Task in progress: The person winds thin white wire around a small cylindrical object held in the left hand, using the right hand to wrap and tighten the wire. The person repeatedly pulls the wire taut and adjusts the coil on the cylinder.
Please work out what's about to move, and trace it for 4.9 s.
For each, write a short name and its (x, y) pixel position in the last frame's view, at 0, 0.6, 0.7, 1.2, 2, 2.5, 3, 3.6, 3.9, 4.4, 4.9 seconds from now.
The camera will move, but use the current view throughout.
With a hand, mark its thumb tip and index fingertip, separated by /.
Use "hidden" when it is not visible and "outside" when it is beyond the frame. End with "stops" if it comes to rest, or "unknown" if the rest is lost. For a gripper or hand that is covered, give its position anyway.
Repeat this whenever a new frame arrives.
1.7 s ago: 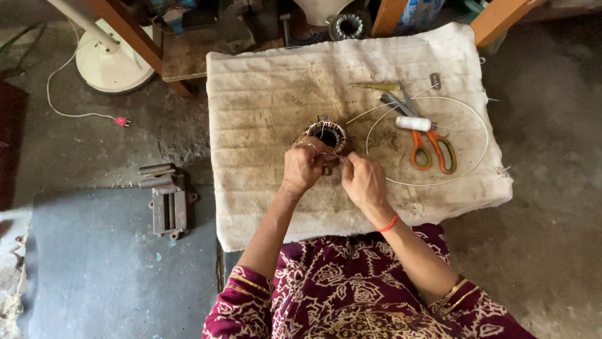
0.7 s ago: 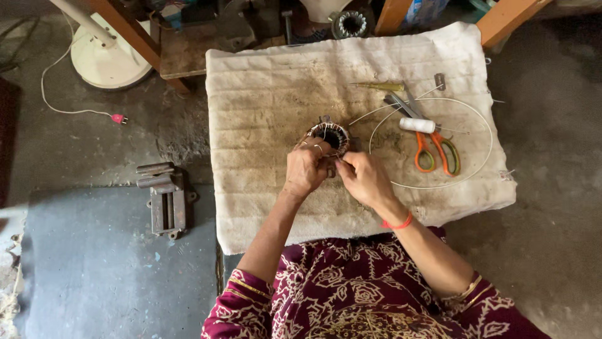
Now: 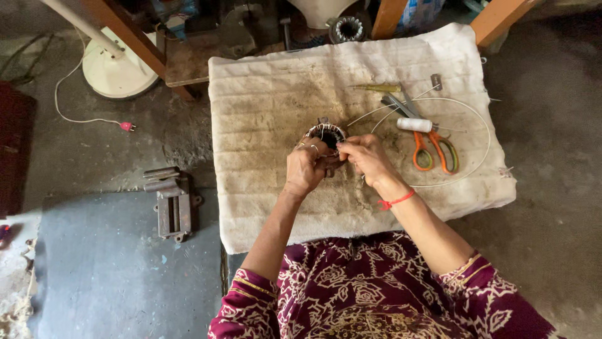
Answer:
thin white binding thread: (337, 153) (336, 161) (336, 162) (351, 174) (345, 171) (345, 166) (346, 165) (399, 160) (410, 156) (393, 148) (384, 154)
left hand: (325, 159)/(328, 152) (331, 156)/(334, 152) (332, 155)/(333, 155) (335, 152)/(331, 156) (340, 150)/(331, 152) (341, 148)/(330, 151) (339, 147)/(331, 148) (335, 149)/(331, 148) stops
right hand: (340, 145)/(346, 158) (339, 162)/(342, 169) (338, 163)/(339, 166) (377, 165)/(374, 169) (352, 173)/(348, 165) (347, 171)/(352, 160) (347, 169)/(353, 167) (479, 137)/(485, 125) (533, 136)/(539, 135) (472, 149)/(476, 140) (441, 149)/(436, 135)

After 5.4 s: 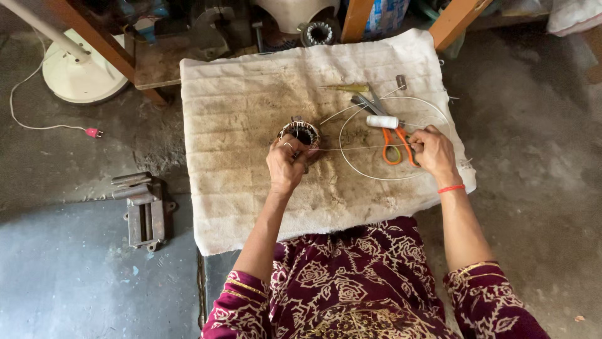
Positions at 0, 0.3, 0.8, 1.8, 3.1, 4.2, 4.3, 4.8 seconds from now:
thin white binding thread: (360, 148) (363, 166) (330, 155) (324, 150) (321, 151) (323, 156) (325, 156) (330, 164)
left hand: (311, 150)/(305, 151) (311, 150)/(304, 148) (312, 150)/(303, 149) (311, 150)/(303, 148) (312, 149)/(303, 148) (319, 154)/(311, 154) (320, 156)/(313, 157) (319, 166)/(314, 166)
right hand: (414, 144)/(410, 138) (418, 148)/(416, 144) (343, 151)/(348, 154) (335, 143)/(341, 144) (328, 149)/(335, 147) (328, 159)/(328, 150) (331, 156)/(333, 143) (329, 146)/(317, 143)

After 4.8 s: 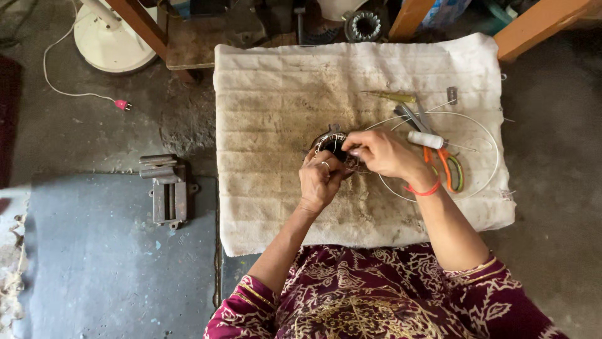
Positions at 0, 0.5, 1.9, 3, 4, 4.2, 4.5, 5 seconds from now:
cylindrical motor stator with copper windings: (334, 150) (330, 149) (326, 147) (326, 146) (329, 143) (329, 142) (327, 143) (323, 135)
thin white binding thread: (357, 169) (353, 169) (381, 182) (382, 173) (344, 156) (345, 157) (368, 168) (346, 147)
left hand: (345, 170)/(341, 170) (336, 170)/(334, 170) (332, 165)/(330, 164) (336, 163)/(330, 163) (336, 158)/(335, 159) (334, 158)/(337, 159) (329, 159)/(333, 159) (332, 135)/(326, 133)
right hand: (359, 150)/(347, 146) (364, 171)/(361, 158) (436, 203)/(435, 199) (432, 173)/(438, 173) (350, 157)/(355, 154) (356, 155)/(358, 156) (397, 156)/(402, 159) (352, 171)/(358, 173)

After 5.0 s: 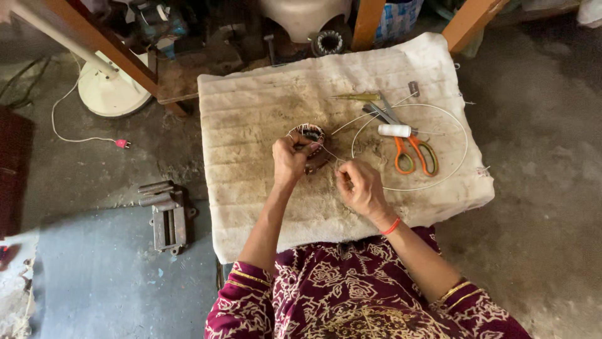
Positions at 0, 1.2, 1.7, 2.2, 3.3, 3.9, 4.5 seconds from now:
thin white binding thread: (330, 153) (324, 147) (325, 161) (323, 164) (328, 159) stops
left hand: (316, 144)/(310, 143) (313, 139)/(312, 138) (323, 160)/(316, 160) (320, 163)/(319, 161) (330, 152)/(321, 151) stops
right hand: (338, 173)/(343, 174) (329, 163)/(333, 164) (328, 172)/(337, 171) (330, 165)/(328, 143) (349, 148)/(349, 126) (335, 166)/(337, 147) (333, 166)/(336, 151)

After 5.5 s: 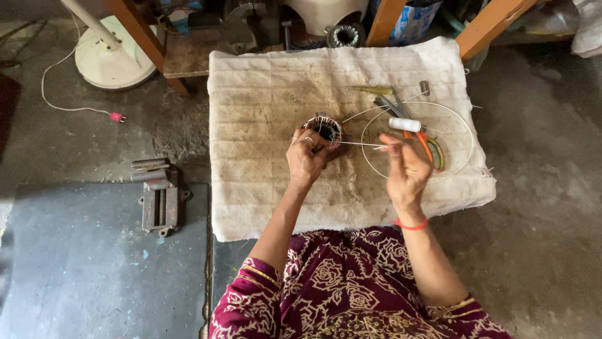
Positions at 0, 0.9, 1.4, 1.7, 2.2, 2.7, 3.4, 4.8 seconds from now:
cylindrical motor stator with copper windings: (322, 134) (322, 135) (322, 136) (322, 136) (331, 146) (331, 147) (330, 147) (325, 146)
thin white binding thread: (358, 144) (343, 154) (340, 144) (329, 139) (321, 166) (334, 161) (321, 164) (370, 163)
left hand: (335, 146)/(326, 145) (327, 150)/(326, 146) (337, 156)/(330, 147) (325, 151)/(328, 146) (326, 166)/(329, 157) (325, 163)/(332, 155) (331, 168)/(332, 156) (334, 161)/(328, 158)
right hand: (394, 146)/(385, 139) (341, 162)/(344, 157) (349, 117)/(344, 131) (326, 122)/(327, 135) (319, 173)/(319, 183) (340, 163)/(336, 173) (320, 165)/(323, 178) (421, 167)/(412, 172)

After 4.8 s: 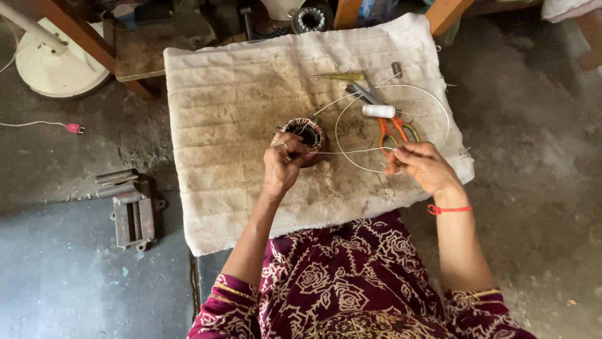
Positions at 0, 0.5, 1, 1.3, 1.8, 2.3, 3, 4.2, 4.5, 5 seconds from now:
thin white binding thread: (350, 152) (341, 149) (356, 152) (345, 151) (340, 156) (330, 153) (328, 153) (322, 151) stops
right hand: (401, 151)/(393, 157) (357, 137)/(355, 140) (405, 138)/(408, 129) (376, 163)/(372, 160) (369, 167)/(370, 163) (333, 168)/(338, 169) (328, 168)/(332, 173) (315, 159)/(328, 141) (317, 161)/(313, 136) (320, 158)/(313, 143)

